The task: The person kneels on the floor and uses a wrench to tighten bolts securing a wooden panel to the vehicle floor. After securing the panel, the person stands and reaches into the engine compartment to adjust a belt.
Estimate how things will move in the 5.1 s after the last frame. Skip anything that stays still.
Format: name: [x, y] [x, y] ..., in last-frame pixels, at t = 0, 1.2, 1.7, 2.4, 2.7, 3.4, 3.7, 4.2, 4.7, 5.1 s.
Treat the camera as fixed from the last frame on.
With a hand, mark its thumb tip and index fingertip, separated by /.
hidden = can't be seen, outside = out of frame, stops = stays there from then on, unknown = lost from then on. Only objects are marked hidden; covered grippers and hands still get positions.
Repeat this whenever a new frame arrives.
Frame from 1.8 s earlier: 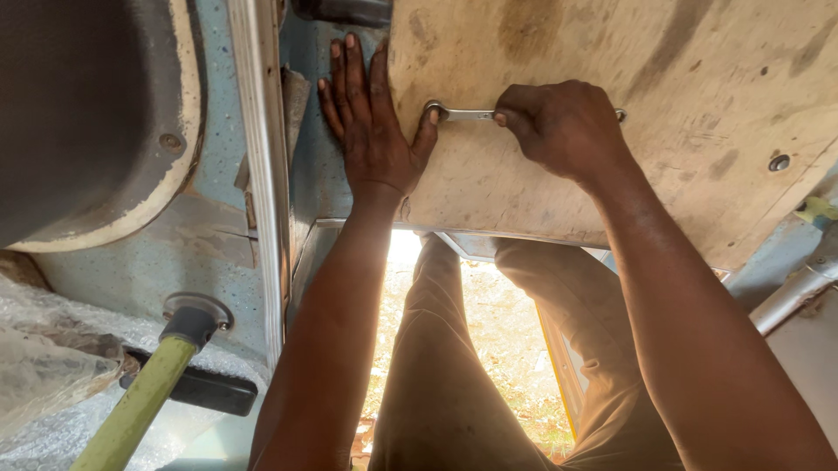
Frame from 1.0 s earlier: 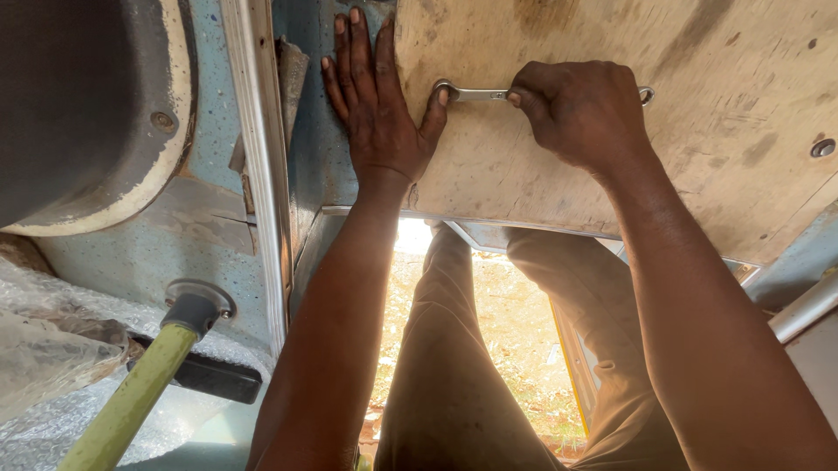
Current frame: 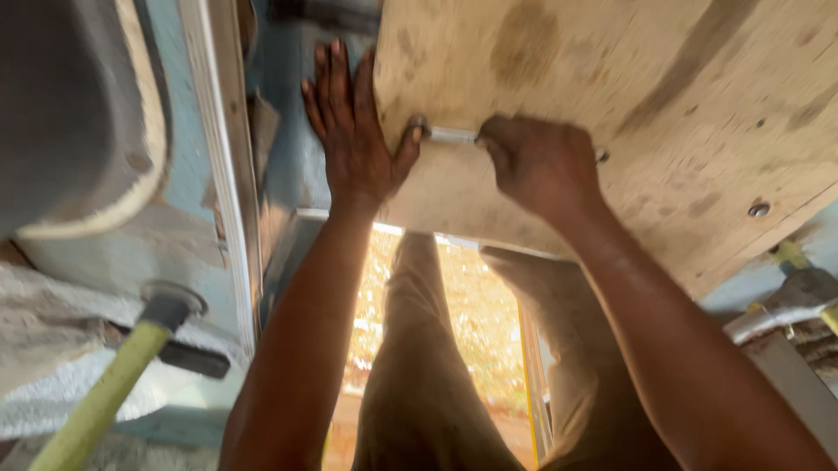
left hand: [422, 115]/[362, 49] [416, 119]/[366, 81] [415, 120]/[362, 64] stops

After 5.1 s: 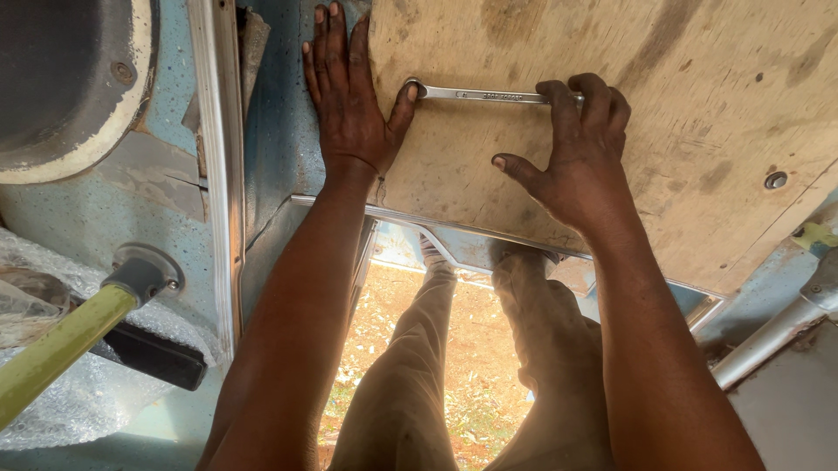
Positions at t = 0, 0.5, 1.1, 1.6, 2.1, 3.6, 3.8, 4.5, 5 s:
silver ring wrench: [499, 96] [498, 95] [503, 92] [504, 95] [500, 95] [498, 94] [501, 98] [477, 122] [474, 87]
left hand: [413, 82]/[358, 16] [411, 80]/[358, 14] [419, 84]/[352, 10] [422, 84]/[358, 12] [413, 80]/[358, 12] [413, 80]/[358, 14] [414, 80]/[359, 15] [398, 71]/[360, 13] [417, 77]/[357, 9]
right hand: [494, 169]/[543, 90] [493, 171]/[543, 89] [505, 161]/[539, 113] [510, 168]/[551, 93] [498, 170]/[544, 89] [502, 121]/[534, 96] [487, 92]/[514, 98] [469, 117]/[473, 129] unknown

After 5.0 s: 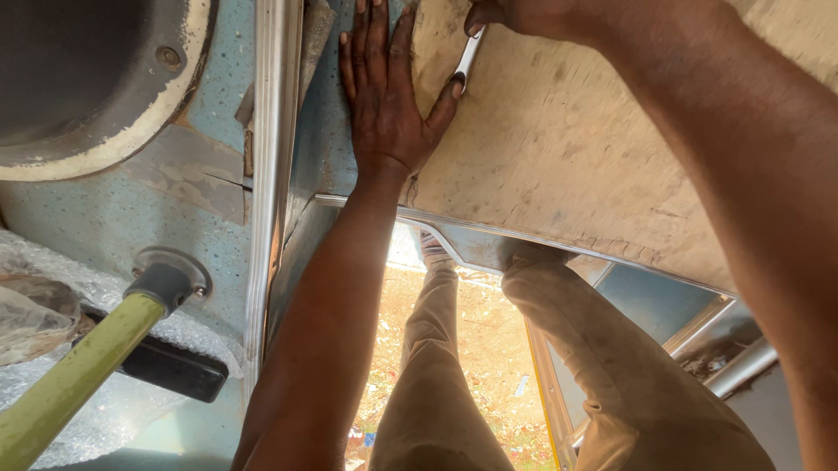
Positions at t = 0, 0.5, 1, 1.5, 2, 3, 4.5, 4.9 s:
silver ring wrench: [522, 88] [524, 48] [505, 132] [482, 160] [770, 270] [749, 166] [810, 244] [746, 149]
steel bolt with washer: [802, 184] [802, 184] [802, 184] [802, 184] [802, 184] [828, 190] [816, 184] [814, 184]
left hand: [457, 76]/[403, 2] [452, 80]/[403, 11] [448, 74]/[398, 4] [441, 74]/[401, 3] [455, 74]/[404, 8] [672, 92]/outside [667, 93]/outside [677, 93]/outside

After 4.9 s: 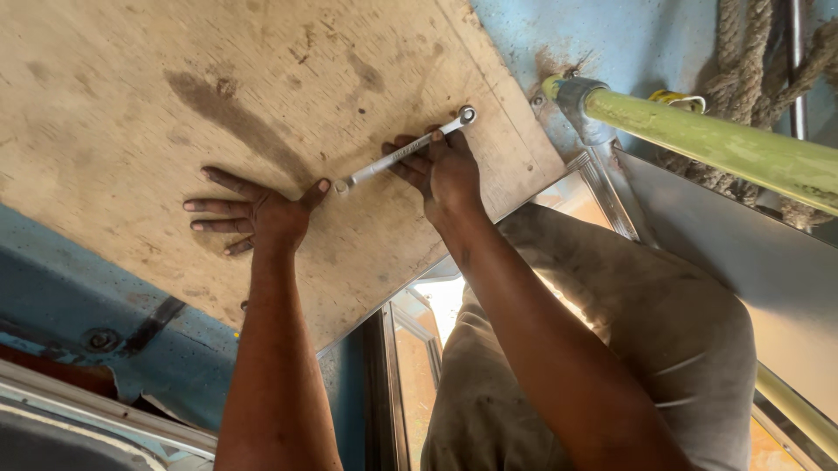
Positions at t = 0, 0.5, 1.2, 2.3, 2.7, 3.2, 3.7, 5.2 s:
silver ring wrench: [405, 152] [524, 142] [488, 166] [514, 151] [394, 131] [530, 131] [460, 173] [514, 149]
right hand: [440, 141]/[428, 141] [505, 131]/[508, 131] [482, 158]/[478, 158] [498, 135]/[500, 136] [437, 131]/[426, 126] [504, 127]/[504, 124] [461, 144]/[456, 141] [497, 134]/[495, 135]

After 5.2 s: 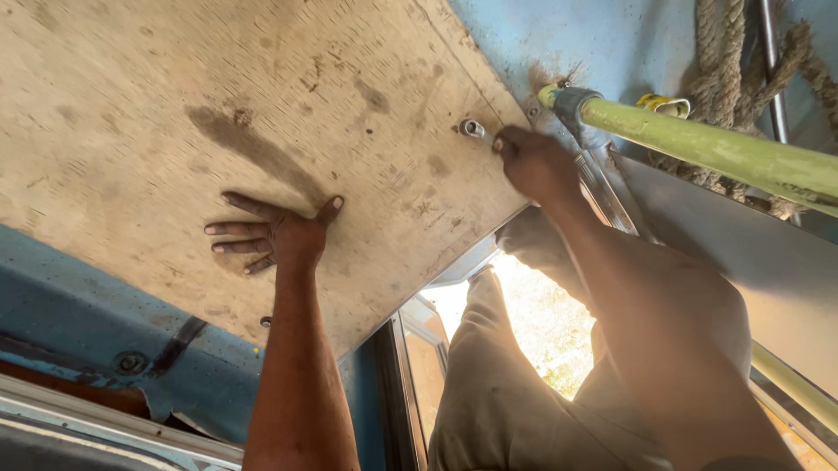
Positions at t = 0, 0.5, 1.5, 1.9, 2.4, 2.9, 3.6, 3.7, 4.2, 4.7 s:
silver ring wrench: [517, 153] [411, 152] [413, 163] [518, 153] [434, 182] [516, 153] [445, 186] [479, 179] [522, 150] [507, 166]
right hand: [501, 139]/[498, 140] [447, 140]/[436, 137] [448, 152]/[436, 154] [497, 142]/[498, 143] [453, 158]/[441, 162] [494, 144]/[495, 153] [460, 162]/[447, 175] [477, 151]/[464, 161] [497, 137]/[505, 146] [498, 148]/[497, 153]

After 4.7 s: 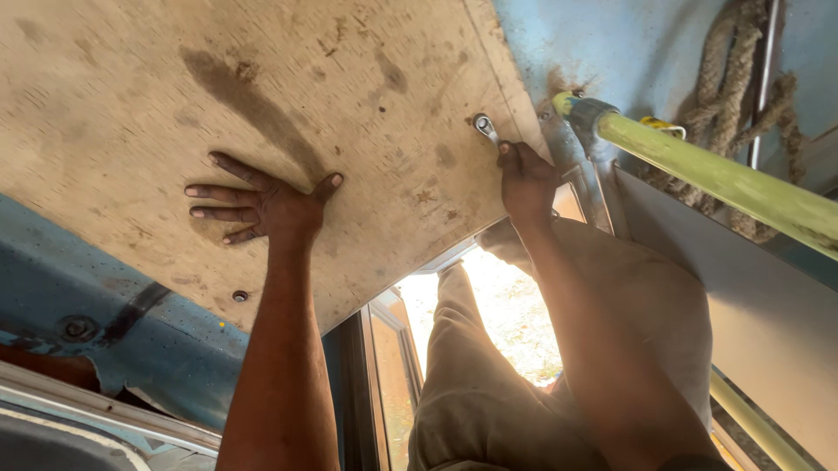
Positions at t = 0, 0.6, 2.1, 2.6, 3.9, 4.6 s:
silver ring wrench: [515, 165] [495, 193] [328, 190] [328, 190] hidden hidden
steel bolt with washer: [481, 122] [482, 160] [482, 160] [482, 160] hidden hidden
left hand: [339, 176]/[207, 162] [338, 172]/[200, 164] [120, 393]/[67, 380] [168, 427]/[92, 423] outside unknown
right hand: [509, 145]/[505, 150] [493, 163]/[481, 180] [366, 266]/[347, 192] [503, 300]/[499, 253] unknown

